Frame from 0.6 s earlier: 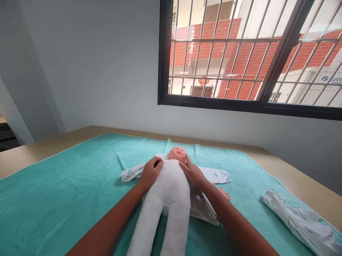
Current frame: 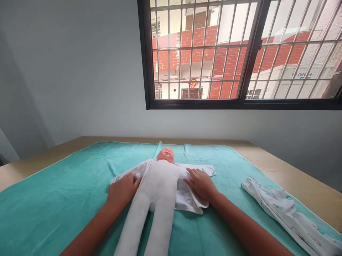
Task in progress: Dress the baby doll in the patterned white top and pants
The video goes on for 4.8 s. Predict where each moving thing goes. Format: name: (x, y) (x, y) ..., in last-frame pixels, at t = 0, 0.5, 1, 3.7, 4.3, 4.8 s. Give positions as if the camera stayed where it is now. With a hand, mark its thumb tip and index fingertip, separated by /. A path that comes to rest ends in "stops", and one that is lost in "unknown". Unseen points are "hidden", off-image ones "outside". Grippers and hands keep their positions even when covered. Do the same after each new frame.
patterned white baby top: (164, 182) (167, 183) (174, 185) (175, 178) (165, 180) (160, 184)
left hand: (140, 178)/(133, 184) (126, 180)/(126, 186) (173, 201)/(175, 200) unknown
right hand: (185, 179)/(187, 172) (188, 181)/(190, 171) (191, 184)/(191, 175) (169, 218)/(160, 194) (172, 209)/(167, 209) (165, 221)/(157, 205)

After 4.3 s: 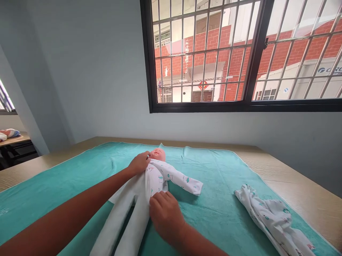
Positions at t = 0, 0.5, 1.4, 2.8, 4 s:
baby doll with white cloth body: (144, 182) (144, 182) (144, 182) (144, 182) (161, 175)
patterned white baby top: (154, 178) (149, 181) (149, 180) (161, 178) (162, 175)
left hand: (150, 157)/(151, 156) (126, 182)/(121, 183) (126, 187)/(128, 187) (140, 184)/(140, 184) (143, 197)/(149, 197)
right hand: (153, 204)/(149, 204) (143, 213)/(138, 198) (142, 216)/(138, 204) (186, 179)/(181, 170) unknown

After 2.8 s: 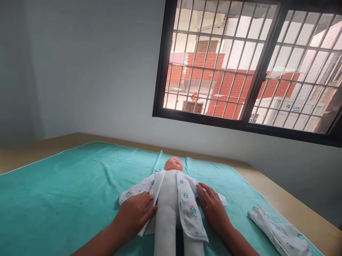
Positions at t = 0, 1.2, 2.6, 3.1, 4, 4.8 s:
patterned white baby top: (175, 196) (180, 193) (175, 197) (175, 198) (176, 199) (184, 195)
left hand: (154, 205)/(152, 204) (160, 224)/(167, 222) (156, 211)/(155, 202) (153, 210)/(149, 208) (151, 212)/(157, 206) (199, 233)/(202, 230)

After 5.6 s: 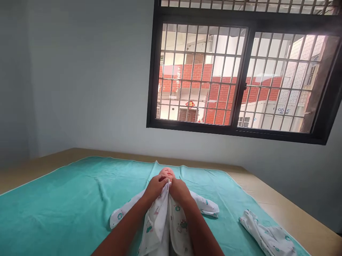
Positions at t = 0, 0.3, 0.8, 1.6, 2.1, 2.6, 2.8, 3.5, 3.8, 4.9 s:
right hand: (169, 183)/(170, 187) (173, 176)/(175, 182) (171, 176)/(175, 183) (172, 177)/(173, 184) (171, 179)/(173, 183) (171, 185)/(172, 184) stops

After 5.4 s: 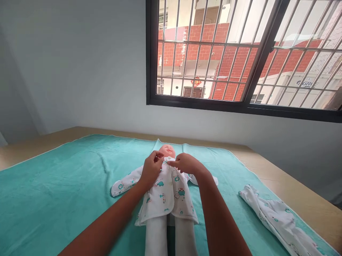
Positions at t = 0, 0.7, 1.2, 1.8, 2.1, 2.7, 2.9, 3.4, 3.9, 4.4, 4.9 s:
left hand: (166, 159)/(165, 158) (172, 174)/(174, 172) (168, 170)/(168, 172) (167, 169)/(168, 170) (171, 166)/(171, 169) (174, 168)/(172, 172) (174, 168)/(171, 172) (174, 168)/(170, 172) (176, 170)/(172, 173) (176, 171)/(172, 173) (173, 174)/(172, 172)
right hand: (169, 165)/(178, 169) (175, 172)/(180, 176) (180, 170)/(181, 171) (174, 171)/(177, 175) (172, 170)/(177, 178) (175, 168)/(176, 176) (175, 169)/(176, 176) (175, 170)/(177, 178) (175, 170)/(178, 177) (175, 172)/(176, 176) (173, 175)/(175, 173)

